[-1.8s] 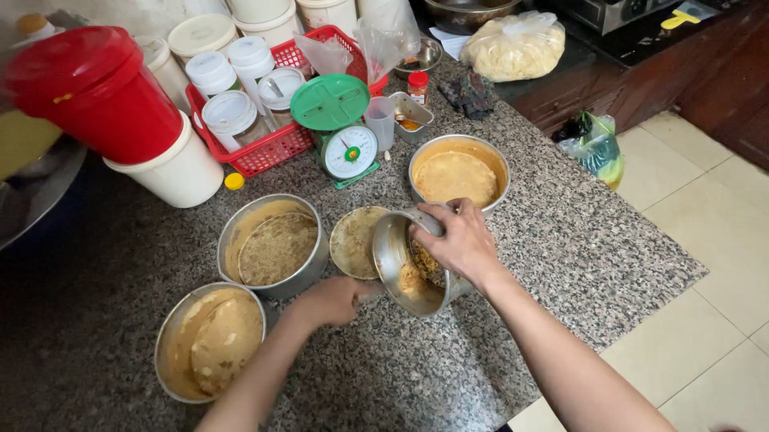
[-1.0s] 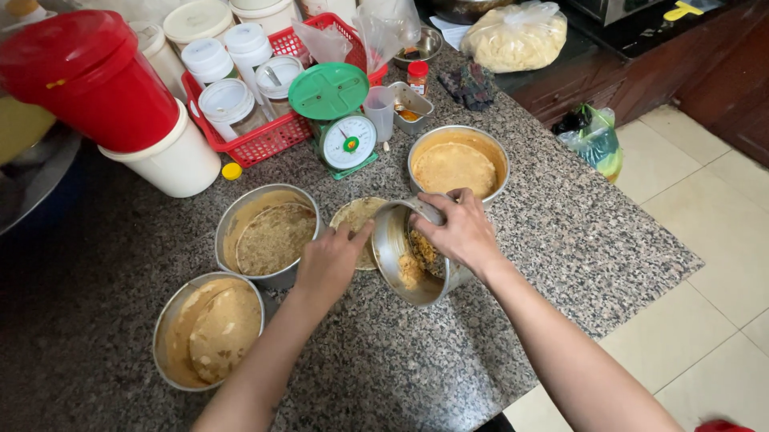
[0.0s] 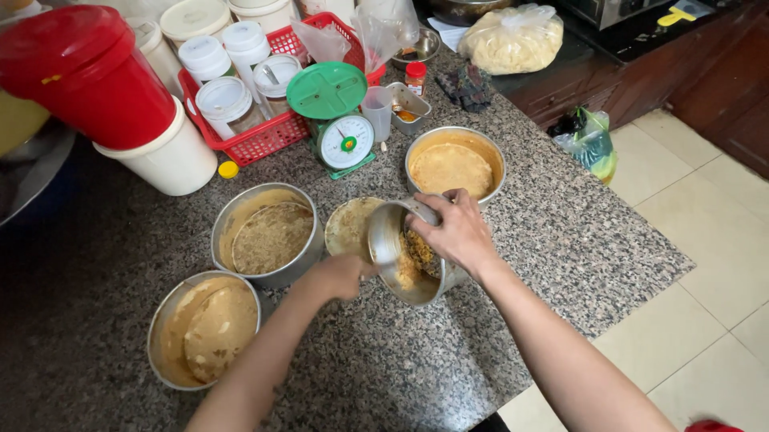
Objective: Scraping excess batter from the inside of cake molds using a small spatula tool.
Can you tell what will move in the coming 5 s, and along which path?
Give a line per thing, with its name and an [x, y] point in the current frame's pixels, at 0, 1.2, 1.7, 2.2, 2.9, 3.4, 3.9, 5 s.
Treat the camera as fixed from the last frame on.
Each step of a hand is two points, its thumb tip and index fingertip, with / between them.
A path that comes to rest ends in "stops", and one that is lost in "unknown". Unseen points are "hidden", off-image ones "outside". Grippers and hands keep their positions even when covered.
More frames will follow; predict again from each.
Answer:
small knife-like metal spatula: [377, 268] [381, 264] [381, 233] [400, 261] [393, 220] [389, 223] [390, 260] [391, 263]
left hand: [341, 286]/[388, 271] [346, 285]/[391, 268] [369, 246]/[384, 227] [384, 286]/[384, 277] [377, 231]/[391, 212] [370, 238]/[390, 216] [367, 283]/[402, 261] [369, 287]/[394, 270]
right hand: [410, 223]/[418, 195] [413, 220]/[422, 193] [429, 242]/[447, 215] [419, 215]/[433, 201] [415, 210]/[432, 199] stops

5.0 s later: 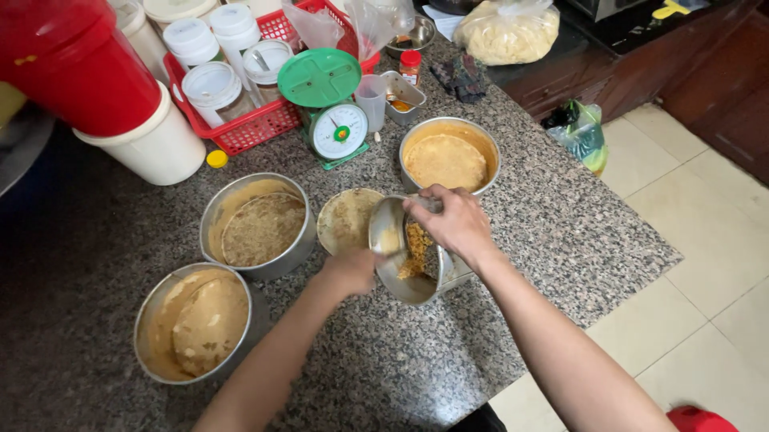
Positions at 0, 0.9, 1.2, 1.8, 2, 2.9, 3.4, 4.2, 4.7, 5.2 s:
small knife-like metal spatula: [384, 258] [377, 244] [382, 266] [374, 259] [382, 268] [373, 279] [363, 281] [373, 270] [365, 262] [378, 215]
left hand: [362, 282]/[387, 265] [345, 264]/[382, 245] [345, 285]/[388, 270] [340, 282]/[381, 261] [347, 288]/[384, 273] [338, 290]/[374, 271] [337, 294]/[367, 283] [340, 288]/[380, 272] [343, 285]/[378, 267] [346, 244]/[374, 219]

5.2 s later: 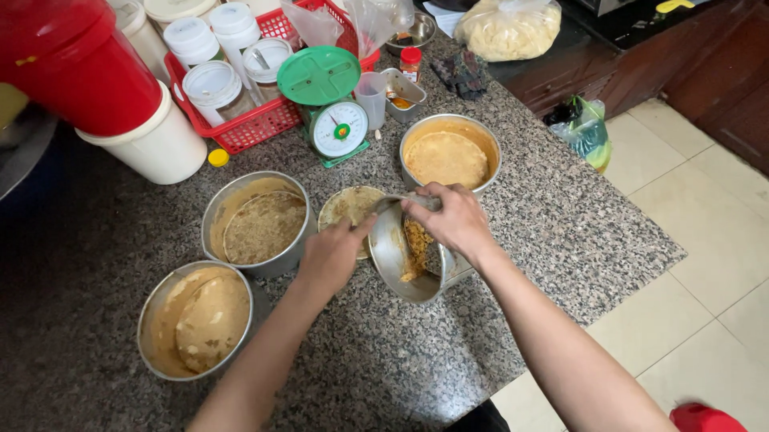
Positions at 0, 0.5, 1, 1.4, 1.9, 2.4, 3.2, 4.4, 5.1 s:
round metal cake mold ring: [417, 247] [415, 248] [418, 247] [417, 247] [418, 246] [417, 247] [416, 248] [401, 240] [398, 239]
small knife-like metal spatula: [379, 210] [383, 272] [383, 212] [381, 251] [380, 212] [380, 236] [378, 241] [368, 219] [372, 243]
left hand: [347, 240]/[374, 215] [355, 285]/[387, 272] [358, 241]/[379, 219] [354, 278]/[386, 253] [354, 238]/[375, 224] [350, 255]/[378, 239] [346, 258]/[380, 240] [362, 253]/[358, 257] [349, 271]/[359, 257]
right hand: [404, 206]/[421, 191] [405, 206]/[421, 190] [408, 206]/[425, 193] [407, 205]/[423, 191] [407, 203]/[423, 191] [406, 204]/[423, 191] [405, 206]/[420, 190] [414, 242]/[425, 197] [410, 247]/[422, 196]

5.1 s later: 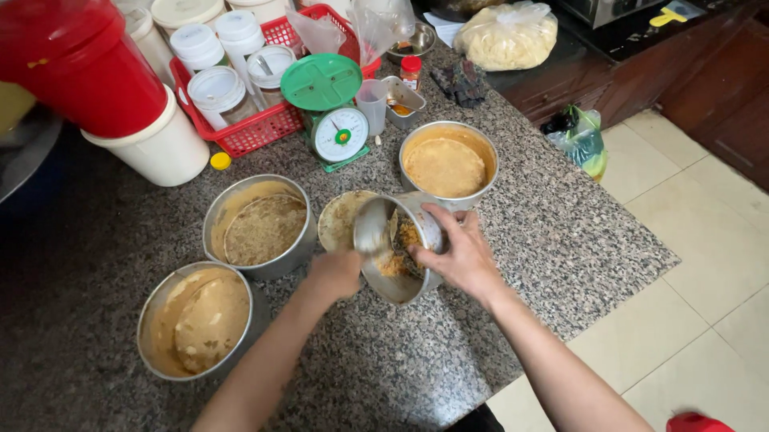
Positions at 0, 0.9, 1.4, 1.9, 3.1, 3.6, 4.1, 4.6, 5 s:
round metal cake mold ring: [400, 247] [400, 248] [400, 249] [400, 249] [398, 250] [397, 251] [398, 249] [409, 253] [426, 257]
small knife-like metal spatula: [374, 251] [375, 261] [369, 234] [362, 224] [353, 273] [361, 224] [367, 252] [367, 236] [370, 256]
left hand: [350, 278]/[360, 265] [339, 288]/[373, 267] [340, 251]/[359, 238] [331, 255]/[358, 231] [330, 295]/[362, 276] [343, 244]/[364, 221] [348, 275]/[361, 259] [356, 256]/[363, 251] [349, 302]/[346, 280]
right hand: [412, 255]/[425, 205] [414, 256]/[421, 202] [414, 258]/[421, 204] [414, 258]/[420, 205] [414, 259]/[419, 205] [415, 260]/[419, 205] [414, 265]/[424, 209] [425, 270]/[430, 214] [445, 306]/[429, 253]

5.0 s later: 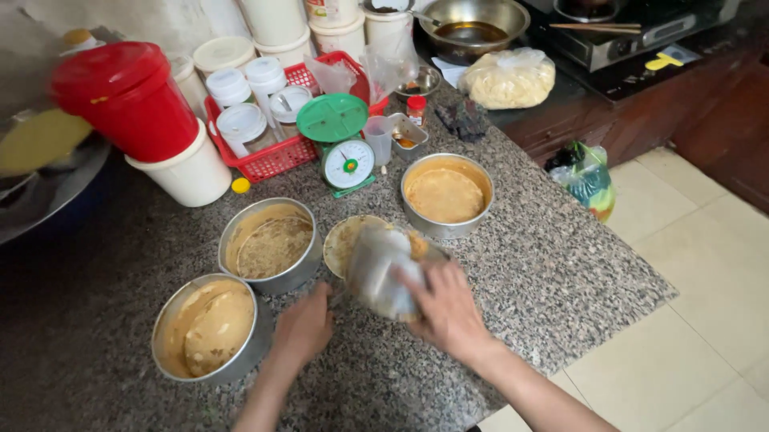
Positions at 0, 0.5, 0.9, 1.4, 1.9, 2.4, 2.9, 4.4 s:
round metal cake mold ring: [394, 271] [478, 249] [553, 219] hidden [595, 189] outside stops
round metal cake mold ring: [270, 245] [270, 245] [270, 245] [270, 245] [270, 245] [270, 245] [270, 245] [410, 233]
crumb-coated round mold base: [274, 247] [274, 247] [274, 247] [274, 247] [274, 247] [274, 247] [274, 247] [413, 235]
small knife-like metal spatula: [349, 269] [350, 295] [351, 287] [356, 285] [351, 297] [343, 299] [376, 256] [377, 254]
left hand: [326, 313]/[325, 291] [323, 335]/[327, 290] [334, 314]/[332, 292] [340, 314]/[338, 286] [342, 334]/[334, 304] [335, 331]/[325, 300] [378, 285]/[363, 261] [394, 303]/[367, 259]
right hand: [413, 319]/[396, 267] [451, 320]/[418, 303] [469, 313]/[450, 285] [475, 305]/[467, 260] [551, 222]/[558, 231] [553, 222]/[543, 229] [542, 230]/[523, 236] [439, 241]/[443, 246]

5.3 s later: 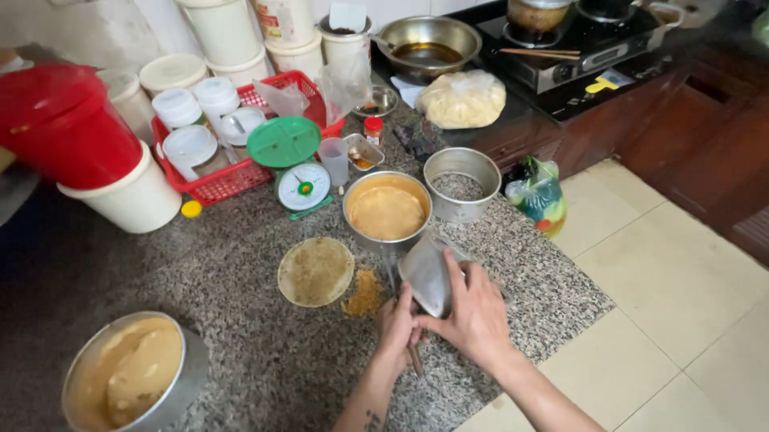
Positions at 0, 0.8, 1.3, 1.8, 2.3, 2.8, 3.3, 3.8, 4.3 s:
round metal cake mold ring: [440, 276] [463, 290] [496, 286] [463, 292] [416, 270] [432, 289] [440, 281] [458, 289] [469, 302]
crumb-coated round mold base: [423, 276] [424, 287] [425, 294] [282, 260] [254, 262] stops
small knife-like metal spatula: [398, 300] [410, 293] [372, 278] [319, 271] [333, 282] [366, 244] [393, 226] [401, 252] [400, 268]
left hand: [405, 285]/[422, 303] [427, 286]/[429, 274] [395, 294]/[395, 295] [295, 279]/[296, 268] [325, 306]/[315, 298] [372, 275]/[363, 259] [396, 257]/[395, 270] [392, 282]/[383, 269] [380, 287]/[382, 270]
right hand: [417, 324]/[448, 244] [461, 280]/[454, 287] [496, 257]/[496, 263] [478, 251]/[486, 257] [436, 278]/[471, 233] [439, 270]/[457, 220] [479, 268]/[510, 223] [490, 254]/[515, 234] [477, 262]/[500, 243]

